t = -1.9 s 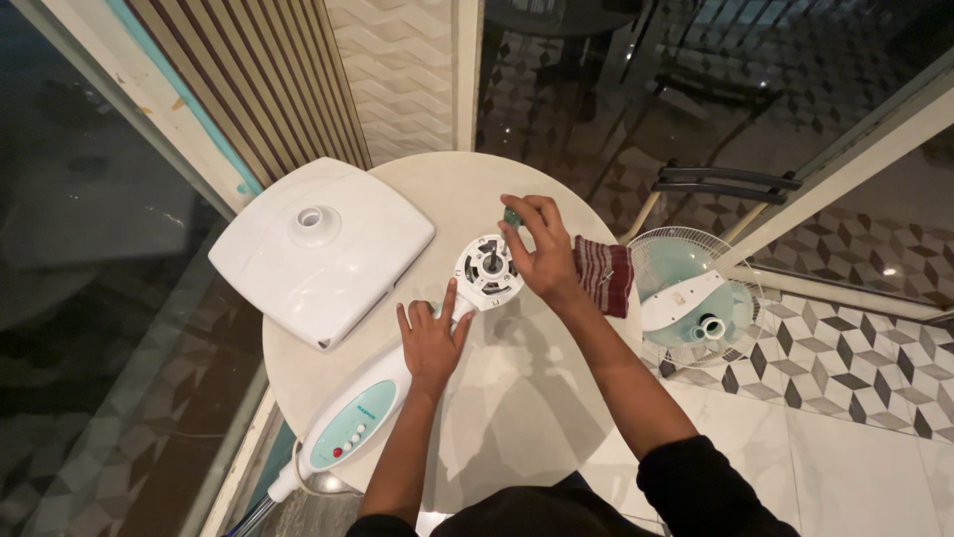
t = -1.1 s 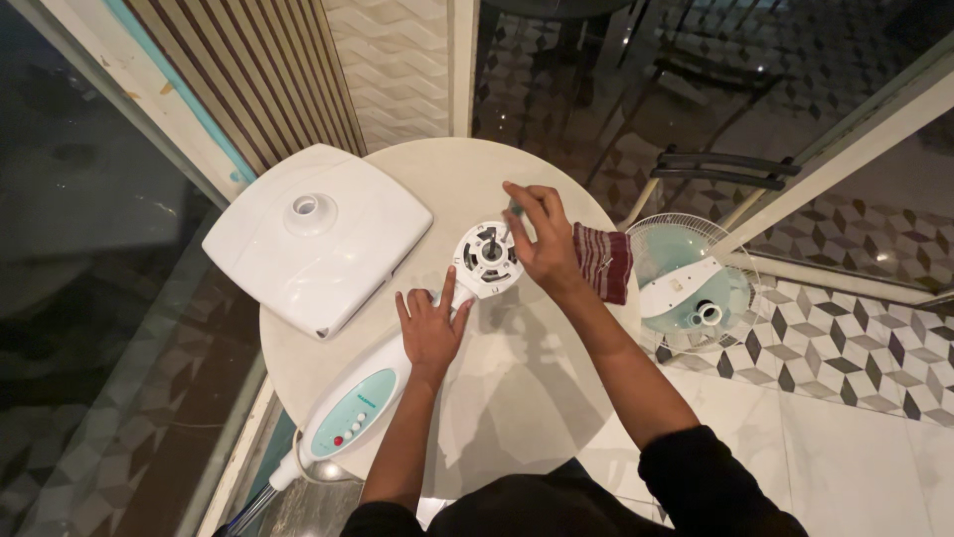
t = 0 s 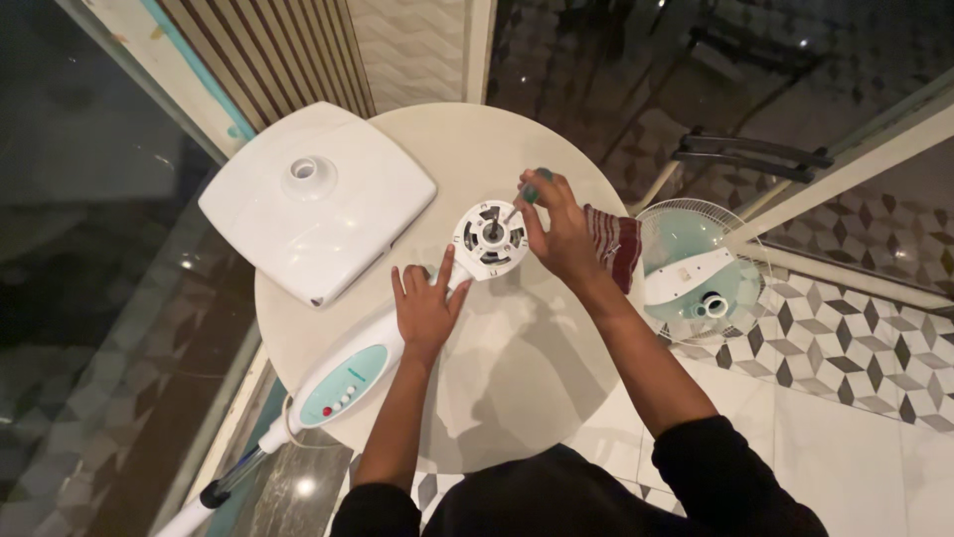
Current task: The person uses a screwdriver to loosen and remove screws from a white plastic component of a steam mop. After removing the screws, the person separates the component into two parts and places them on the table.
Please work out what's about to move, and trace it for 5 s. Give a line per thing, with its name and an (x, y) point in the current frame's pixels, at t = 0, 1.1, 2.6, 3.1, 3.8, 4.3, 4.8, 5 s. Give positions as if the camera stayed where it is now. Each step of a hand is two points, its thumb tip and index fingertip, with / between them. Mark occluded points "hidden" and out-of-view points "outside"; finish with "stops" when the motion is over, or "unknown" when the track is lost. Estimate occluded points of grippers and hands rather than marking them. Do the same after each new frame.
green-handled screwdriver: (525, 197) (587, 260) (587, 241) stops
left hand: (467, 284)/(451, 245) (468, 279)/(450, 246) (481, 284)/(453, 250) (476, 289)/(451, 267) (472, 313)/(460, 262) (461, 270)/(457, 268) (457, 267)/(455, 295) (457, 266)/(457, 284)
right hand: (519, 205)/(528, 171) (586, 251)/(612, 222) (529, 279)/(540, 199) (515, 285)/(490, 201) (511, 306)/(511, 218) (504, 313)/(507, 222) (506, 257)/(496, 227) (495, 239)/(481, 221)

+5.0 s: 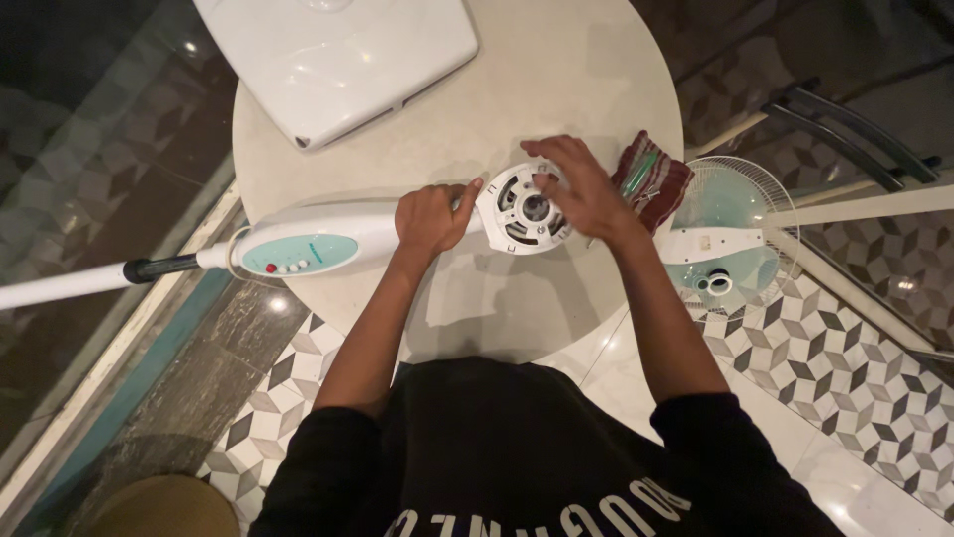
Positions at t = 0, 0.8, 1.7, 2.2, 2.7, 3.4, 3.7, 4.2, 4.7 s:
left hand: (477, 184)/(469, 197) (474, 187)/(462, 207) (471, 183)/(465, 200) (466, 184)/(459, 207) (467, 184)/(458, 210) (466, 204)/(456, 211) (462, 201)/(455, 215) (466, 199)/(456, 219) (468, 195)/(455, 218)
right hand: (535, 179)/(526, 146) (478, 198)/(490, 188) (516, 142)/(530, 153) (532, 135)/(546, 161) (532, 145)/(538, 153) (471, 220)/(469, 196) (466, 210)/(472, 201) stops

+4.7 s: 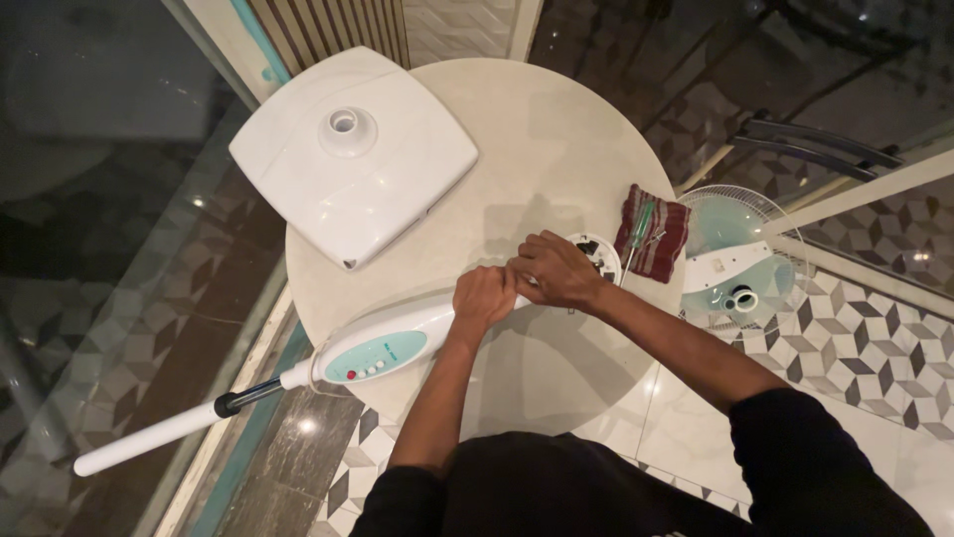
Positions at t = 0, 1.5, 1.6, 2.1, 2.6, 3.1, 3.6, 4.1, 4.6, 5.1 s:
green-handled screwdriver: (637, 239) (637, 239) (637, 239) (641, 242) (642, 238) (698, 175) (623, 178) (597, 180) (615, 184) (599, 182)
left hand: (510, 267)/(501, 291) (507, 260)/(506, 274) (508, 261)/(507, 268) (504, 257)/(507, 269) (551, 307)/(516, 243) (520, 303)/(511, 270) (520, 302)/(510, 269) (522, 297)/(510, 267) (553, 296)/(521, 237) (545, 295)/(517, 245)
right hand: (514, 277)/(517, 272) (541, 243)/(534, 235) (558, 215)/(555, 213) (635, 234)/(658, 218) (638, 230)/(653, 225) (700, 142)/(691, 157) (613, 148)/(627, 174) (578, 158)/(594, 183) (598, 166)/(612, 190) (574, 166)/(589, 191)

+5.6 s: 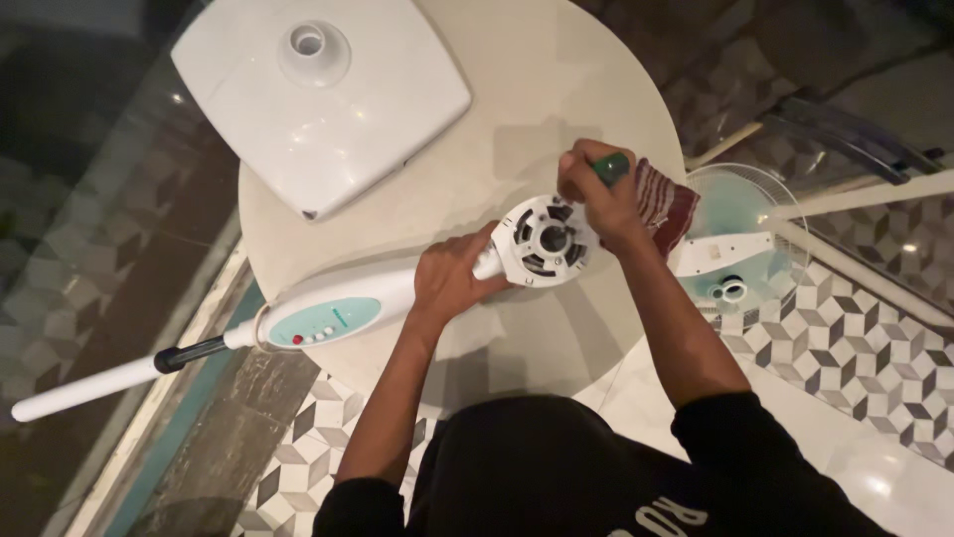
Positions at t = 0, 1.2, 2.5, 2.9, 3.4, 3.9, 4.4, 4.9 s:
green-handled screwdriver: (596, 179) (560, 209) (528, 198) (520, 195) (506, 194) (515, 175) (551, 198) (700, 265)
left hand: (512, 280)/(494, 225) (516, 284)/(495, 218) (496, 293)/(473, 222) (458, 280)/(441, 250) (463, 285)/(449, 248) (465, 287)/(450, 246) (461, 280)/(449, 252) (460, 278)/(447, 244)
right hand: (566, 157)/(578, 188) (536, 173)/(542, 212) (494, 179)/(513, 213) (486, 182)/(507, 215) (473, 173)/(491, 203) (485, 160)/(500, 188) (533, 159)/(534, 188) (744, 237)/(713, 261)

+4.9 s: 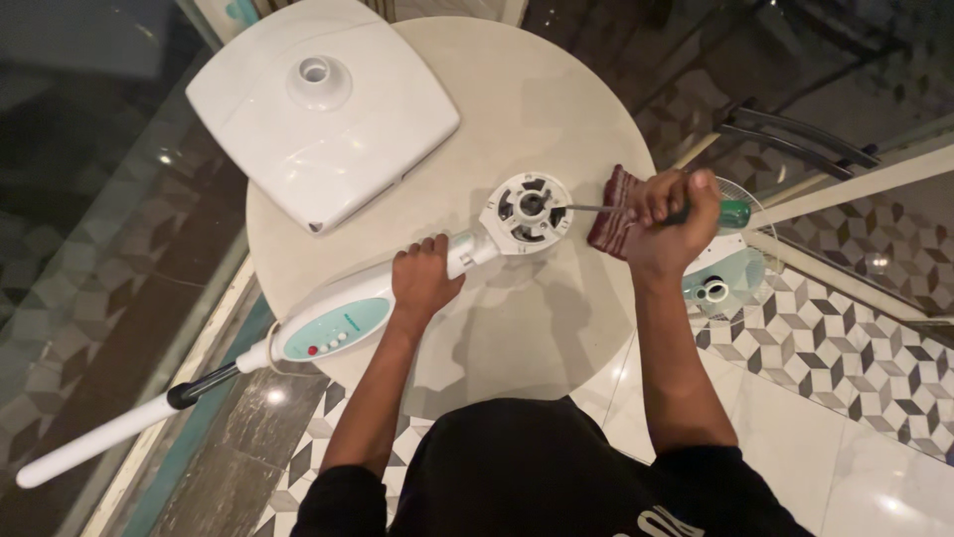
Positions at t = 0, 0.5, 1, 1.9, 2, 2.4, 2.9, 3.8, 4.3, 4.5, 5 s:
green-handled screwdriver: (671, 210) (643, 222) (655, 239) (582, 242) (577, 242) (571, 243) (561, 239) (578, 241) (570, 245) (573, 242) (557, 249)
left hand: (457, 275)/(442, 243) (474, 284)/(450, 225) (522, 273)/(484, 211) (521, 270)/(484, 214) (521, 272)/(484, 215) (523, 272)/(486, 216) (522, 271)/(488, 215) (505, 280)/(477, 208) (458, 279)/(441, 250) stops
right hand: (703, 177)/(681, 206) (660, 189)/(649, 213) (672, 207)/(659, 236) (559, 223)/(564, 253) (552, 228)/(563, 258) (544, 229)/(550, 256) (536, 240)/(543, 258) (606, 234)/(566, 247) (561, 243)/(554, 260) (551, 226)/(556, 257) (528, 237)/(534, 257)

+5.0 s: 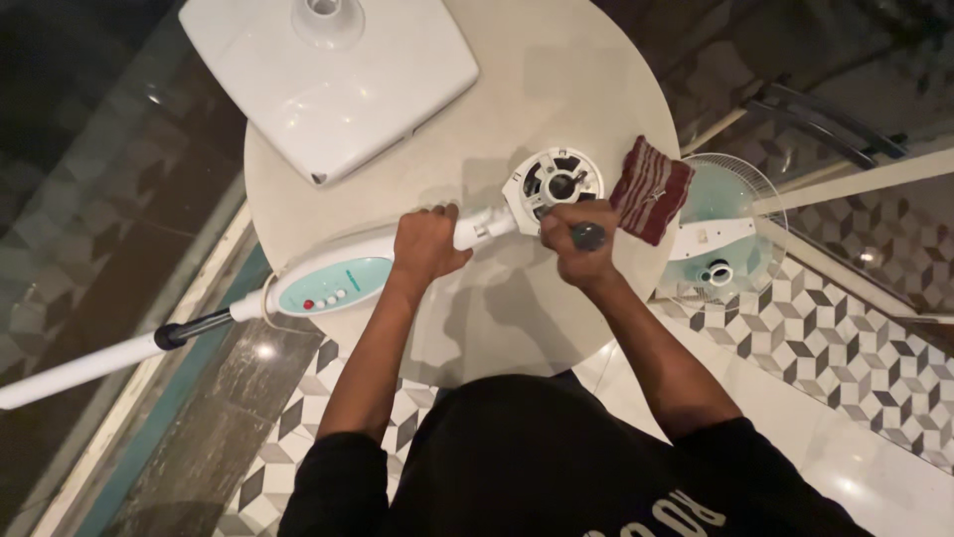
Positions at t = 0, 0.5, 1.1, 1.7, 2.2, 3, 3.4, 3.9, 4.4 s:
green-handled screwdriver: (578, 233) (615, 215) (612, 204) (617, 194) (619, 212) (598, 199) (586, 207) (695, 202) (668, 196)
left hand: (465, 252)/(449, 221) (464, 254)/(447, 226) (463, 249)/(447, 220) (465, 248)/(449, 217) (463, 249)/(447, 219) (464, 251)/(447, 221) (462, 252)/(449, 221) (462, 248)/(455, 199) (465, 249)/(458, 203)
right hand: (549, 217)/(552, 238) (596, 193)/(600, 226) (589, 185)/(595, 219) (598, 175)/(602, 206) (601, 191)/(614, 225) (576, 181)/(573, 215) (561, 191)/(575, 223) (780, 199)/(699, 199) (744, 183)/(668, 198)

